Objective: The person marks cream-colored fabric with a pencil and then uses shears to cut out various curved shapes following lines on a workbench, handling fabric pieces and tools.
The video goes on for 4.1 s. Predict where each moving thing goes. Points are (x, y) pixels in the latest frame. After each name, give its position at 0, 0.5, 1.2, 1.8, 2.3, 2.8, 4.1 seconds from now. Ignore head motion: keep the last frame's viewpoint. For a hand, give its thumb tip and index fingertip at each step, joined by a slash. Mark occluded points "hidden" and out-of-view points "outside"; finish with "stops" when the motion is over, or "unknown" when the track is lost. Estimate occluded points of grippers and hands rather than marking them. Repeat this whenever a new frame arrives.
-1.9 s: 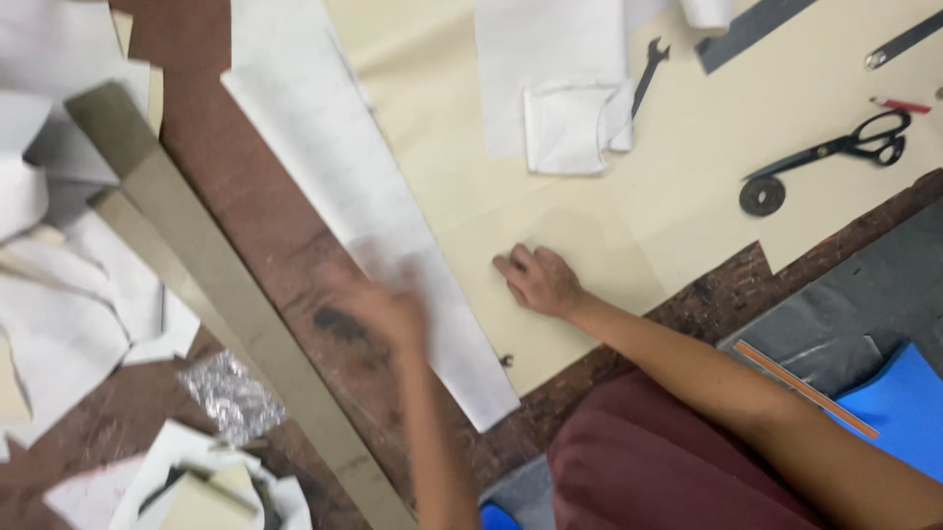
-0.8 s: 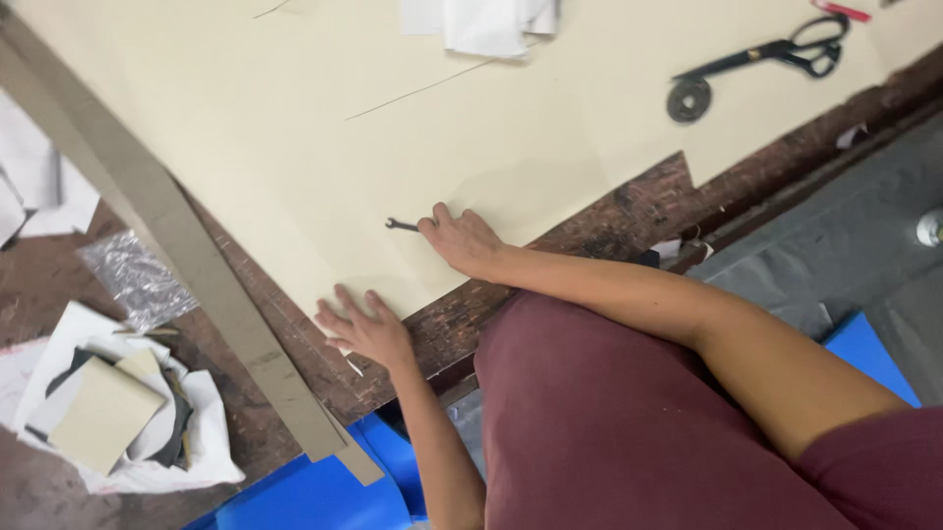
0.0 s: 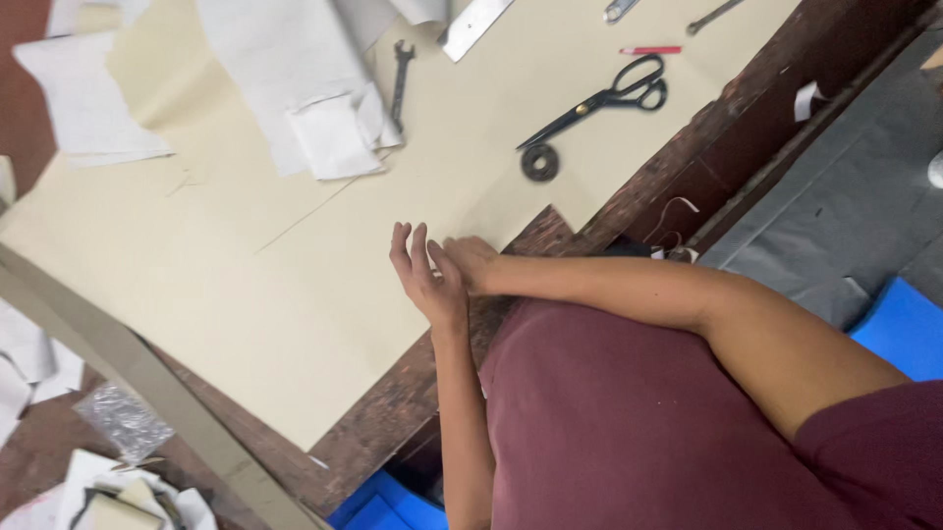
small dark open-ended wrench: (455, 194) (572, 37) outside stops
larger dark open-ended wrench: (399, 84) (399, 84) (399, 84) outside outside hidden hidden
small folded white fabric piece: (339, 135) (339, 135) (286, 37) outside outside outside outside
large crumpled white and cream fabric: (236, 59) (236, 59) outside outside outside outside outside
left hand: (433, 248)/(425, 228) (554, 126)/(520, 108) outside outside outside outside outside
right hand: (451, 278)/(458, 272) (594, 44)/(583, 40) outside outside unknown

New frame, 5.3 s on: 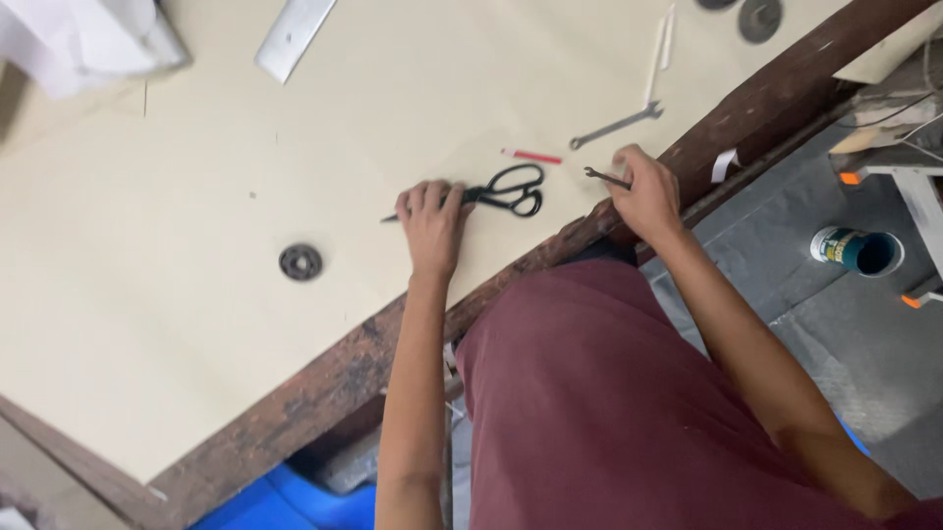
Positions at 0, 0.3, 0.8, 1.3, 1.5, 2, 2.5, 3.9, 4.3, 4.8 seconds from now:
small dark open-ended wrench: (614, 180) (623, 126) outside outside outside outside outside hidden hidden hidden
black tailor's shears: (469, 196) (404, 185) (402, 116) (402, 116) (402, 116) (402, 116) (341, 75) outside stops
red marking pencil: (532, 156) (532, 156) (530, 100) outside outside outside outside hidden hidden hidden
slim combination wrench: (616, 127) (582, 134) outside outside outside outside outside outside hidden hidden
long white stick: (654, 62) (654, 62) outside outside outside outside outside hidden hidden hidden
short white stick: (669, 35) (669, 35) outside outside outside outside outside hidden hidden hidden
small folded white fabric piece: (103, 32) (103, 32) (103, 32) (103, 32) (103, 32) (103, 32) (103, 32) (253, 29) (255, 216) (169, 244)
left hand: (475, 208)/(464, 181) (420, 192)/(403, 182) (607, 114)/(569, 79) outside outside outside (333, 98)/(315, 98) (256, 67)/(268, 74) (278, 239)/(259, 233) (185, 261)/(187, 256)
right hand: (605, 186)/(620, 181) (619, 126)/(623, 109) outside outside outside outside (478, 84)/(456, 70) (406, 22)/(405, 14) (260, 205)/(247, 188) (175, 224)/(171, 209)

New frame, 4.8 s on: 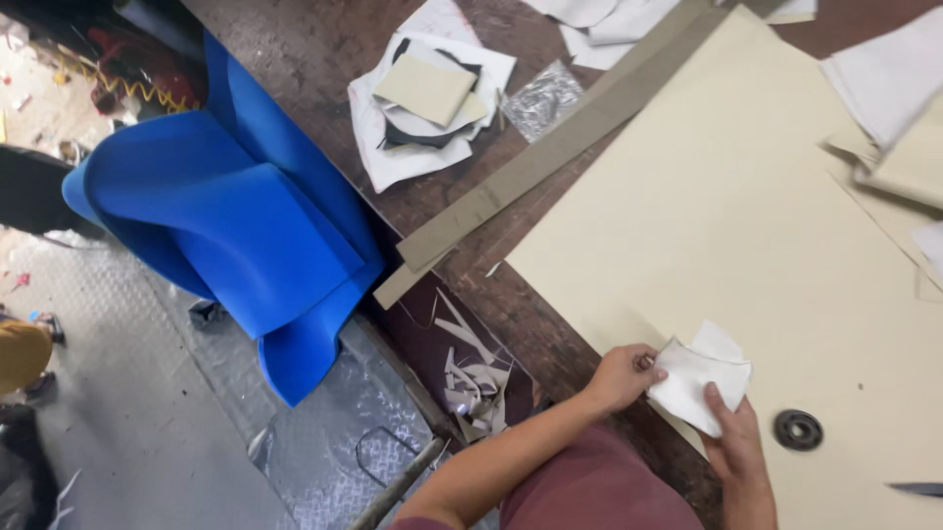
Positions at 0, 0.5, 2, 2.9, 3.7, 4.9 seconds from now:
small folded white fabric piece: (701, 380) (655, 257) (428, 128) (339, 28) outside outside
left hand: (669, 372)/(663, 360) (623, 275)/(624, 267) (420, 147)/(418, 136) (345, 52)/(343, 42) outside outside
right hand: (716, 386)/(718, 369) (650, 296)/(653, 293) (441, 138)/(450, 126) (423, 97)/(427, 95) (427, 147)/(433, 149) outside

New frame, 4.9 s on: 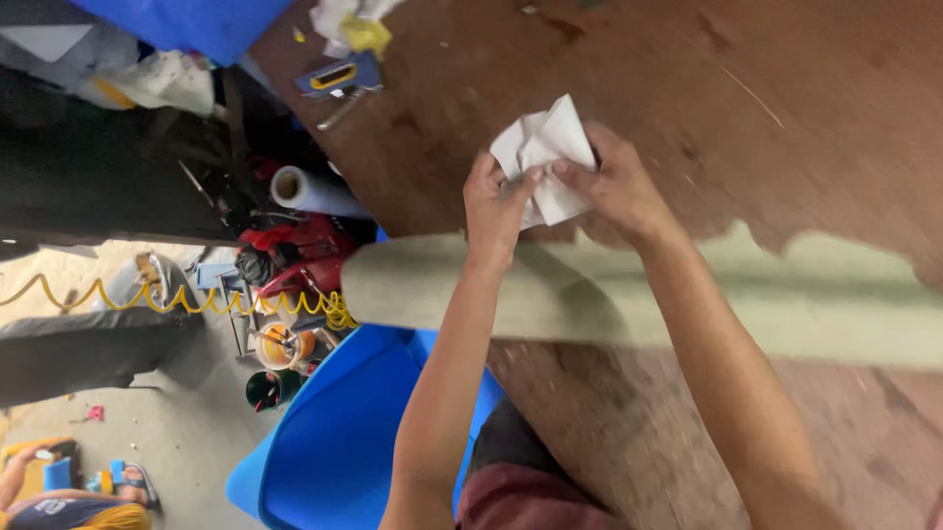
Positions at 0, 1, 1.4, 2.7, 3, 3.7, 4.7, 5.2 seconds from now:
small folded white fabric piece: (544, 163) (506, 136) (495, 128) hidden hidden hidden hidden hidden
left hand: (539, 177)/(516, 144) (485, 150)/(447, 119) (464, 128)/(427, 114) (474, 47)/(467, 36) unknown

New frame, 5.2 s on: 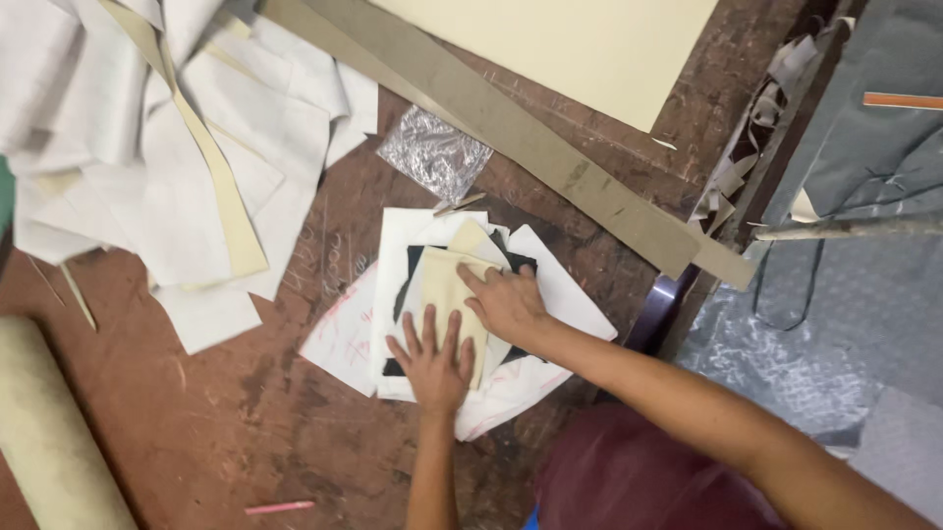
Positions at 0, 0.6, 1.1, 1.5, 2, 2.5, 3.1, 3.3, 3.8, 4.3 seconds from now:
left hand: (468, 340)/(456, 312) (497, 314)/(482, 284) outside outside outside outside outside outside outside outside
right hand: (470, 300)/(460, 262) outside outside outside outside outside outside outside unknown

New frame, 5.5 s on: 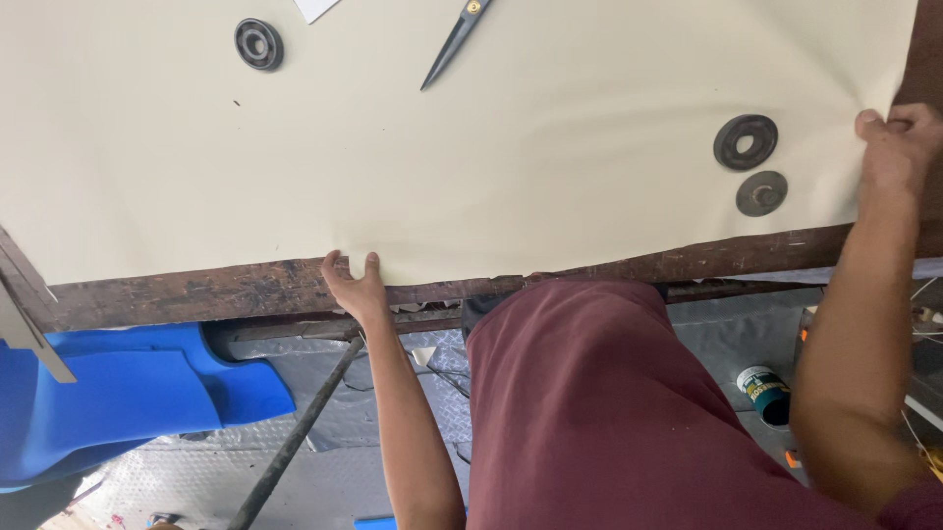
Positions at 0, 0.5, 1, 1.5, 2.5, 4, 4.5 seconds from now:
large cream fabric sheet: (457, 118) (405, 85) stops
left hand: (373, 255)/(337, 250) (343, 218)/(321, 205) (247, 32)/(203, 7) outside outside outside outside
right hand: (868, 119)/(887, 113) (646, 126)/(648, 113) (452, 69)/(443, 34) (460, 60)/(460, 34) (460, 41)/(464, 22) (434, 16)/outside (454, 35)/(455, 14)

